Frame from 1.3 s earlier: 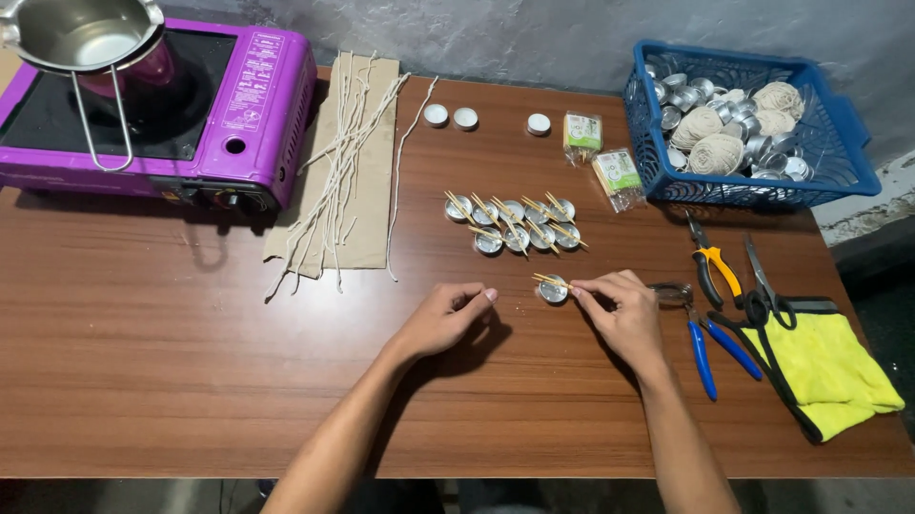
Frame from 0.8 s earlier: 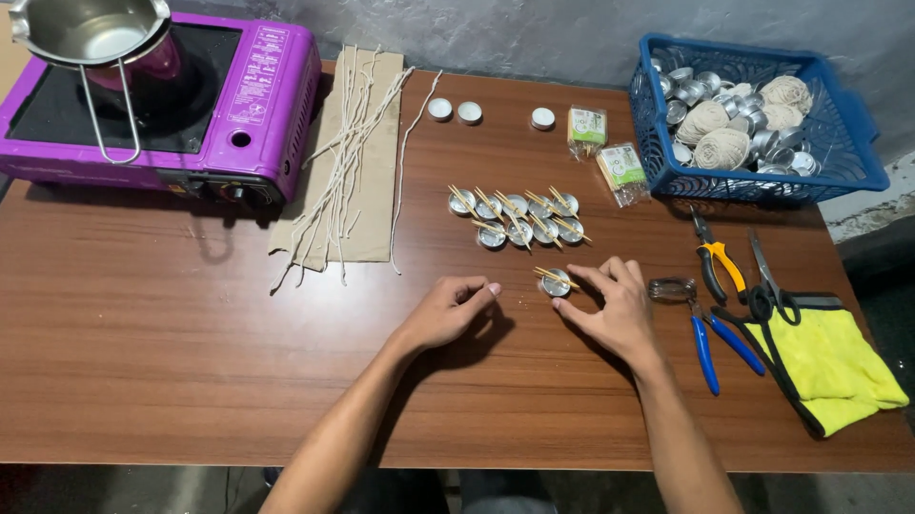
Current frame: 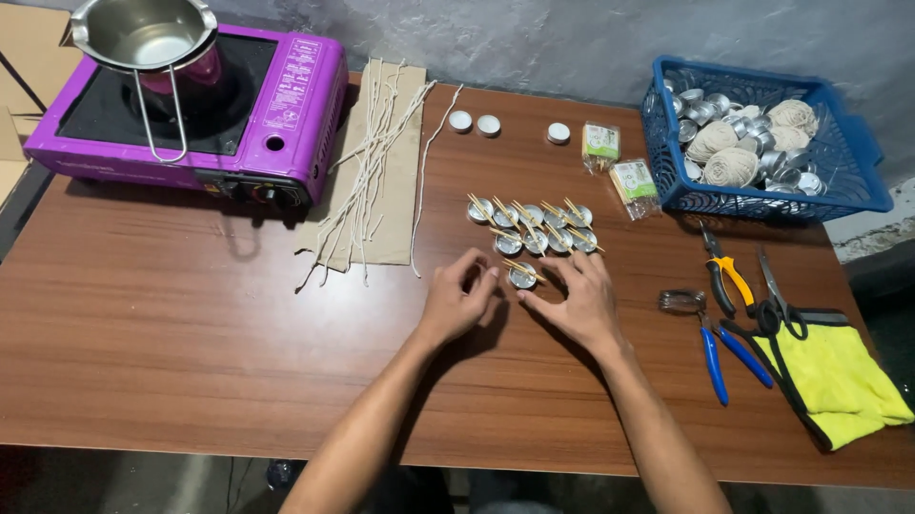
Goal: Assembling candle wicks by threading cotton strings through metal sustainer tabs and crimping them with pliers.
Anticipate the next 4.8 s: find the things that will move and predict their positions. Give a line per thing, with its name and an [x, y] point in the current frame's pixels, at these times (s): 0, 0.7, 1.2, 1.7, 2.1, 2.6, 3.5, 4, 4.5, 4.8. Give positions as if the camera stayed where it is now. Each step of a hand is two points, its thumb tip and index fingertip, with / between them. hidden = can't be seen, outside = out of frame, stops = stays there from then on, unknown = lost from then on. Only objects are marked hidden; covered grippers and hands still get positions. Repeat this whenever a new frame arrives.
metal tealight cup with wick and toothpicks: [522, 276] [519, 273] [481, 255] [477, 245] [478, 243] stops
left hand: [496, 272]/[492, 271] [506, 290]/[513, 286] [465, 264]/[476, 266] [458, 252]/[460, 236] [469, 258]/[461, 243] [474, 256]/[462, 242] [475, 253]/[461, 243] [476, 253]/[462, 244] [472, 256]/[461, 245] [468, 260]/[459, 249]
right hand: [524, 294]/[541, 266] [583, 278]/[589, 273] [575, 283]/[581, 278] [569, 286]/[576, 282] [568, 288]/[574, 284] [561, 293]/[569, 286] [558, 294]/[565, 288] [558, 294]/[565, 288] [631, 269]/[636, 265] [650, 270]/[657, 275]

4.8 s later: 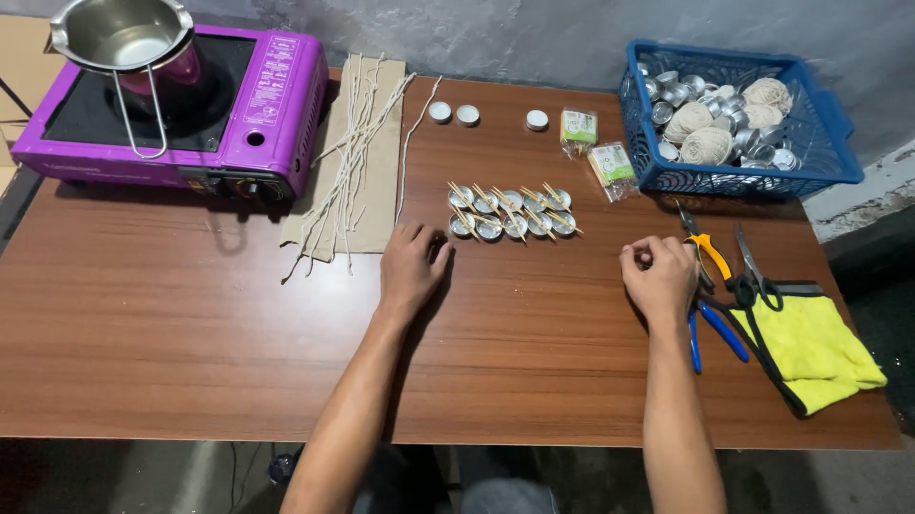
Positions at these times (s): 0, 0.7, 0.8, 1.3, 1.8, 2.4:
left hand: [449, 247]/[440, 237] [447, 245]/[439, 243] [447, 245]/[440, 244] [446, 246]/[440, 246] [446, 245]/[440, 247] [400, 228]/[381, 225]
right hand: [628, 251]/[635, 255] [637, 253]/[657, 247] [636, 254]/[649, 244] [638, 250]/[642, 252] stops

